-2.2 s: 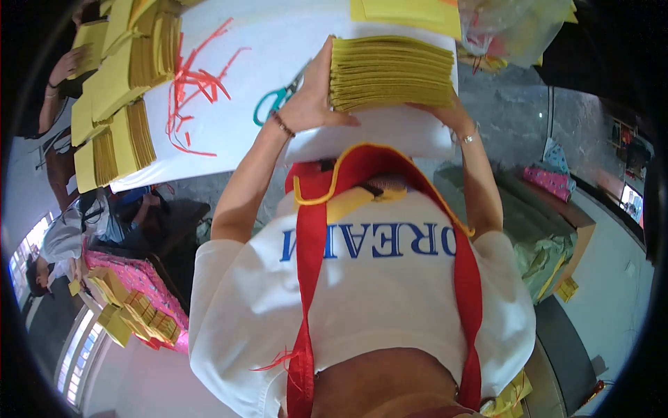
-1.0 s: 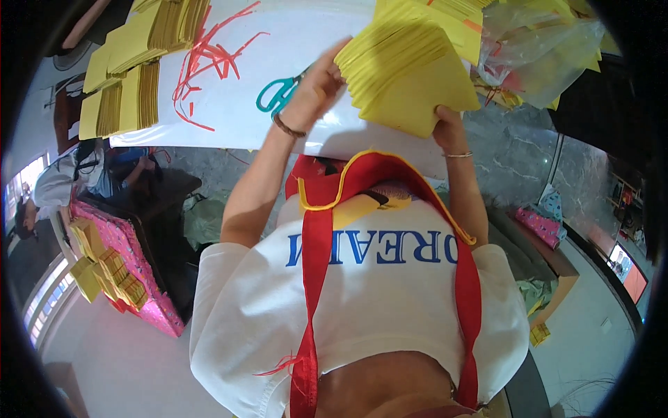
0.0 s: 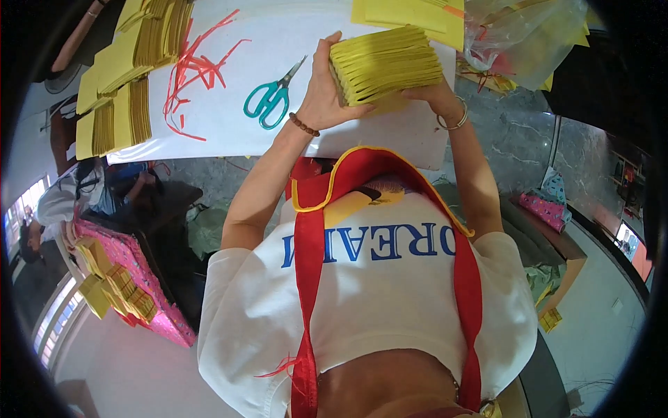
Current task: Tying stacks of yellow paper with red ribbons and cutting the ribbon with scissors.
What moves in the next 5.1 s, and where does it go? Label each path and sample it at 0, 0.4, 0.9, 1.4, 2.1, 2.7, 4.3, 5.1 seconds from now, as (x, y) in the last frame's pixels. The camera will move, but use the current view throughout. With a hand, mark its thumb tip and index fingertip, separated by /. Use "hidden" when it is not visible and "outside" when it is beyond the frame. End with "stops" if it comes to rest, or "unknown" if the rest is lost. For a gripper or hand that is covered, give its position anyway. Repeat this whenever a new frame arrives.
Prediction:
stack of yellow paper: (384, 67) (382, 53) (383, 69) (386, 69) (401, 58) (397, 76) (402, 60) (399, 64)
left hand: (373, 108)/(329, 36) (373, 98)/(334, 33) (381, 102)/(344, 49) (372, 102)/(353, 58) (386, 103)/(351, 32) (390, 107)/(351, 48) (350, 107)/(314, 4) (370, 60)/(320, 27)
right hand: (396, 95)/(402, 44) (390, 86)/(399, 36) (395, 101)/(399, 47) (392, 109)/(395, 59) (403, 91)/(418, 45) (411, 63)/(410, 34) (427, 92)/(454, 47) (432, 56)/(416, 56)

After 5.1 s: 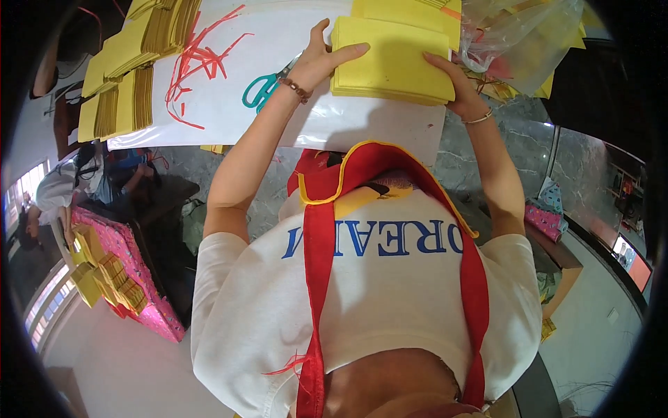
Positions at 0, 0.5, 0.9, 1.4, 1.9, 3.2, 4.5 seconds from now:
stack of yellow paper: (392, 61) (386, 62) (376, 58) (363, 75) (356, 78) stops
stack of yellow paper: (136, 42) (136, 42) (136, 42) (136, 42) (136, 42) (131, 43) (234, 32)
left hand: (366, 56)/(320, 26) (318, 32)/(318, 36) (290, 35)/(316, 37) (335, 61)/(329, 45) (236, 59)/(242, 50) (142, 40)/(150, 39) (223, 33)/outside
right hand: (427, 54)/(412, 56) (422, 47)/(405, 54) (417, 56)/(406, 51) (402, 77)/(396, 68) (400, 76)/(396, 70) (404, 30)/(399, 24) outside

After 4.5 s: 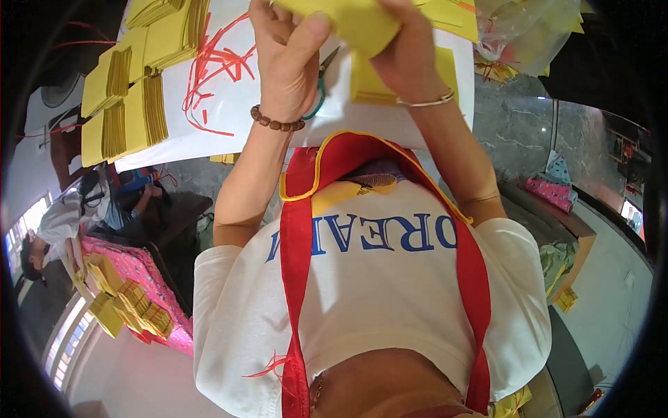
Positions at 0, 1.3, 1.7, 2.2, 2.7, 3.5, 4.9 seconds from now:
stack of yellow paper: (344, 19) outside outside outside outside outside outside
left hand: (306, 20)/outside (320, 17)/outside (325, 52)/(279, 0) (324, 47)/outside (318, 33)/outside (321, 35)/(289, 7) (276, 12)/(242, 2)
right hand: outside outside (341, 24)/outside (342, 27)/outside (338, 24)/outside (333, 13)/outside outside

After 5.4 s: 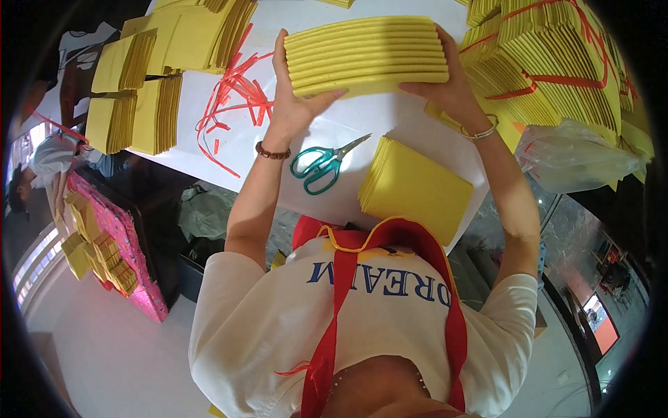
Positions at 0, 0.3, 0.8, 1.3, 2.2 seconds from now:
stack of yellow paper: (365, 56) (361, 58) (361, 58) (361, 56) (382, 60)
left hand: (349, 93)/(287, 37) (343, 90)/(295, 42) (348, 94)/(315, 53) (348, 91)/(316, 50) (353, 108)/(313, 58)
right hand: (403, 82)/(426, 25) (393, 85)/(411, 26) (391, 83)/(403, 38) (390, 81)/(405, 35) (421, 107)/(439, 43)

